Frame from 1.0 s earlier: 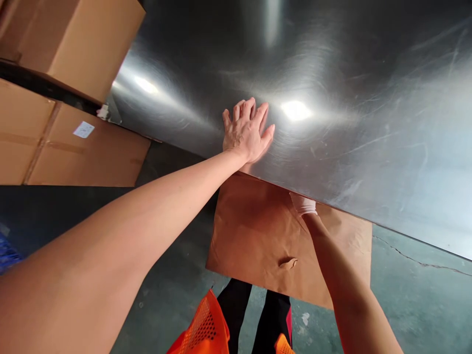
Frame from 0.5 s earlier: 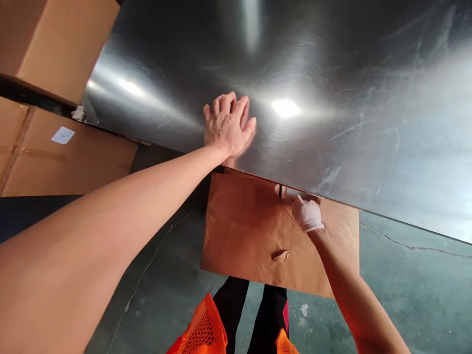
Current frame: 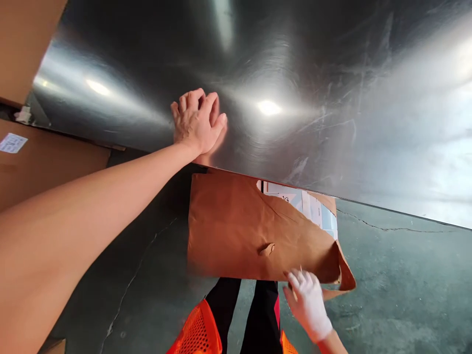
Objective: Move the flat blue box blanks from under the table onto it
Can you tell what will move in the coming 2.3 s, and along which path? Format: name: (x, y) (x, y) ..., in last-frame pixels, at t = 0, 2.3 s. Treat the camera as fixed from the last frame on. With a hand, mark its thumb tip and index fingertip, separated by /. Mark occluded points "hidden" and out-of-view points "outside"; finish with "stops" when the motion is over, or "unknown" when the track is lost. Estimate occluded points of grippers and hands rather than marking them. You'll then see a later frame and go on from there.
brown kraft paper wrapper: (262, 234) (250, 301)
left hand: (228, 112)/(222, 97) (276, 284)/(276, 270)
right hand: (288, 285)/(282, 277) (300, 282)/(301, 277)

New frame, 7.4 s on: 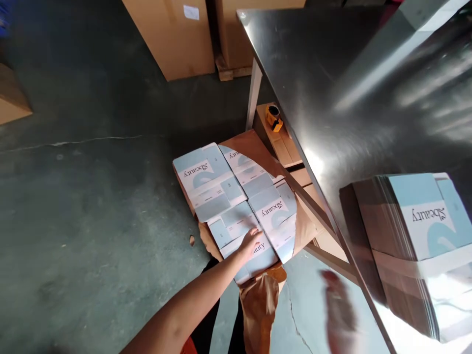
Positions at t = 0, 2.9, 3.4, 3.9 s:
banded bundle of blue box blanks: (243, 242) hidden hidden outside

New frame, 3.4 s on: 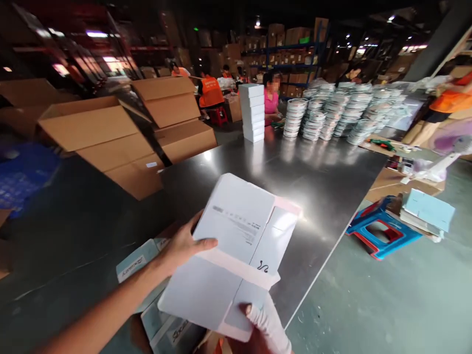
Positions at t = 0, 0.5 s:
banded bundle of blue box blanks: (232, 258) (297, 241)
left hand: (218, 241)/(213, 216) (301, 228)/(313, 217)

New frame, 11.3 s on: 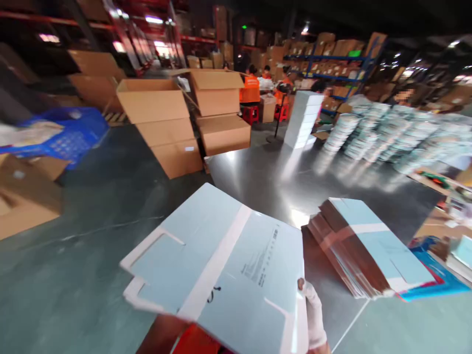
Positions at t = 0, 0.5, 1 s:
banded bundle of blue box blanks: (221, 270) (269, 271) (322, 272)

